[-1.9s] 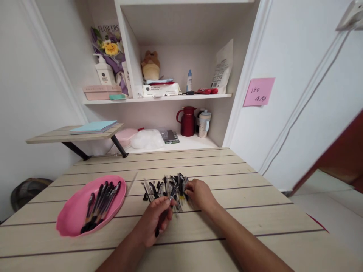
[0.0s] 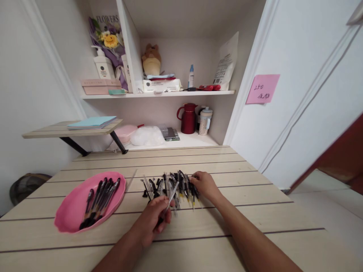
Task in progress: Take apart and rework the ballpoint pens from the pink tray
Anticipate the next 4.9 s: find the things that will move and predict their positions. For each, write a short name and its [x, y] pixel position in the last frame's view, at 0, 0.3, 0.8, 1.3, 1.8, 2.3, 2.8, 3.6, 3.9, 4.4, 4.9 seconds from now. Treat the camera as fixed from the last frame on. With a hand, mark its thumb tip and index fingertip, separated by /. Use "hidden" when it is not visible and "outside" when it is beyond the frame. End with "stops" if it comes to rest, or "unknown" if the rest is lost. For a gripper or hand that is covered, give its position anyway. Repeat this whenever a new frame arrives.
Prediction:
clear ballpoint pen: [170, 202] [170, 203] [179, 203] [182, 208] [182, 206] [177, 200] [178, 194] [179, 189] [179, 187] [196, 191] [194, 197]
left hand: [169, 199]/[173, 205] [171, 201]/[174, 206] [180, 208]/[183, 209] [183, 213]/[186, 216] [184, 206]/[186, 208] [179, 202]/[180, 202] [179, 209]/[172, 210] [175, 204]/[169, 197] [169, 197]/[169, 211] [166, 205]/[168, 202] [165, 204]/[170, 199]
right hand: [191, 177]/[192, 181] [190, 179]/[193, 184] [184, 176]/[184, 180] [198, 167]/[197, 170] [194, 179]/[192, 184] [183, 179]/[183, 189] [186, 176]/[187, 183] [188, 175]/[187, 179] [190, 173]/[189, 176] [192, 176]/[196, 183] [194, 177]/[194, 183]

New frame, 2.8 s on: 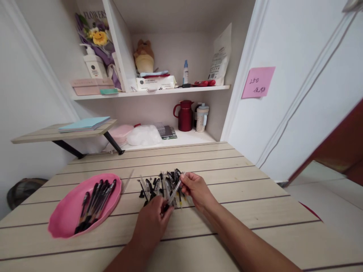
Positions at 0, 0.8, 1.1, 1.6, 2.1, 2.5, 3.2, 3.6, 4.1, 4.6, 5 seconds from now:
clear ballpoint pen: [173, 194] [174, 188] [174, 187] [192, 190] [190, 196] [190, 196] [190, 196] hidden hidden hidden hidden
clear ballpoint pen: hidden hidden hidden hidden hidden hidden [96, 196] [146, 190] [170, 189] [173, 199] [169, 202]
clear pen cap with black clip: hidden hidden hidden hidden hidden hidden hidden [150, 168] [173, 174] [184, 164] [191, 170]
left hand: [174, 209]/[168, 210] [170, 204]/[164, 197] [164, 198]/[164, 211] [162, 205]/[165, 201] [162, 204]/[166, 199] [118, 187]/[119, 180] [91, 209]/[91, 211] [142, 198]/[142, 196] [172, 185]/[174, 191] [176, 192]/[181, 199] [173, 192]/[177, 194]
right hand: [181, 175]/[183, 182] [183, 174]/[183, 178] [185, 172]/[184, 175] [188, 175]/[192, 182] [190, 175]/[190, 181] [192, 181]/[192, 188] [191, 179]/[192, 185] [177, 163]/[173, 169] [175, 165]/[173, 166] [184, 156]/[184, 157] [191, 169]/[189, 170]

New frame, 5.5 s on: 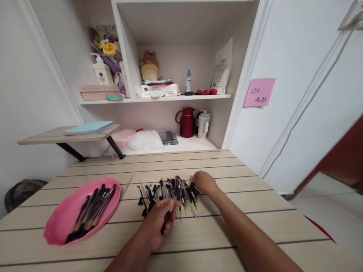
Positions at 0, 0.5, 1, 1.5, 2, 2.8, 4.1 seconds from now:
thin black ink refill: hidden hidden hidden hidden hidden [177, 186] [204, 183]
right hand: [195, 178]/[195, 181] [184, 171]/[185, 180] [176, 177]/[175, 182] [175, 177]/[174, 183] [177, 176]/[176, 178] [190, 166]/[195, 168] [199, 169]/[202, 175]

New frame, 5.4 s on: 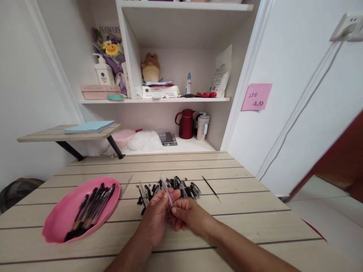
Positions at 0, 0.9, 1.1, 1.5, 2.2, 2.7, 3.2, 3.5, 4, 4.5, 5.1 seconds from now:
clear ballpoint pen: hidden hidden hidden hidden hidden hidden [81, 207] [85, 194] [168, 206] [178, 220] [173, 216]
clear pen cap with black clip: hidden hidden hidden hidden hidden hidden hidden [90, 182] [175, 184] [202, 171] [204, 195]
left hand: [168, 194]/[171, 191] [174, 197]/[170, 199] [172, 196]/[168, 198] [179, 203]/[172, 195] [183, 212]/[182, 199] [139, 187]/[141, 180] [86, 209]/[85, 212] [88, 197]/[86, 196] [174, 197]/[171, 192] [185, 205]/[184, 216] [181, 207]/[177, 205]
right hand: [170, 210]/[172, 219] [174, 219]/[176, 220] [177, 219]/[179, 222] [195, 212]/[197, 211] [213, 194]/[210, 192] [218, 191]/[214, 193] [216, 198]/[212, 191] [205, 196]/[200, 191] [187, 180]/[186, 186] [204, 168]/[202, 172] [203, 195]/[208, 199]

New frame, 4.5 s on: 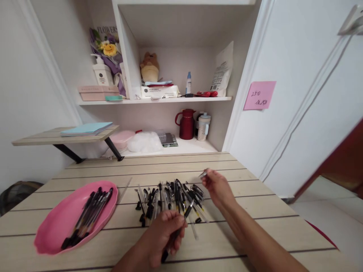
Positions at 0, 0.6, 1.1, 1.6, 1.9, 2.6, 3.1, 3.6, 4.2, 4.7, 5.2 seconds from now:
clear ballpoint pen: [178, 229] [173, 224] [176, 223] [178, 220] [177, 223] [172, 224] [170, 213] [172, 204] [179, 202] [194, 193] [178, 197]
thin black ink refill: hidden hidden hidden hidden hidden hidden hidden [165, 195] [147, 188] [137, 187] [152, 191]
clear pen cap with black clip: [203, 175] [206, 200] hidden hidden hidden hidden hidden hidden hidden hidden hidden
left hand: [184, 212]/[184, 223] [180, 213]/[177, 212] [185, 214]/[179, 212] [182, 209]/[183, 215] [180, 208]/[184, 214] [178, 208]/[180, 213] [169, 200]/[169, 199] [164, 196]/[164, 190] [145, 186]/[141, 188] [133, 183]/[128, 185] [153, 187]/[149, 186]
right hand: [205, 171]/[203, 176] [204, 200]/[210, 204] [186, 187]/[191, 196] [187, 189]/[184, 194] [186, 192]/[182, 193] [191, 185]/[192, 186] [186, 192]/[186, 200] [176, 212]/[179, 218] [188, 212]/[191, 215] [199, 199]/[203, 204] [182, 207]/[184, 215]

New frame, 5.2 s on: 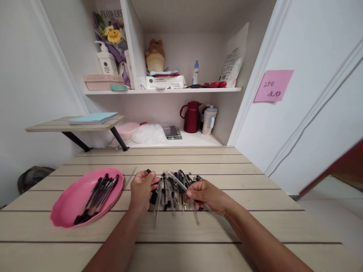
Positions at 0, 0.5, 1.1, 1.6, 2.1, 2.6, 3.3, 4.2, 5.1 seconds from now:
clear ballpoint pen: [181, 185] [183, 186] [170, 188] [169, 186] [169, 186] [162, 187] hidden hidden hidden
clear ballpoint pen: hidden hidden hidden hidden hidden hidden hidden [90, 186] [177, 221]
clear pen cap with black clip: hidden hidden hidden hidden hidden hidden hidden [98, 177] [214, 165]
left hand: [157, 175]/[152, 174] [164, 186]/[164, 180] [172, 187]/[174, 185] [171, 183]/[172, 186] [172, 183]/[172, 187] [166, 180]/[163, 186] [139, 172]/[137, 168] [89, 196]/[90, 197] [183, 210]/[190, 215]
right hand: [185, 194]/[187, 201] [188, 193]/[190, 200] [182, 197]/[184, 208] [180, 199]/[185, 203] [180, 200]/[183, 204] [186, 198]/[189, 199] [193, 189]/[188, 190] [203, 172]/[203, 176] [214, 162]/[210, 165]

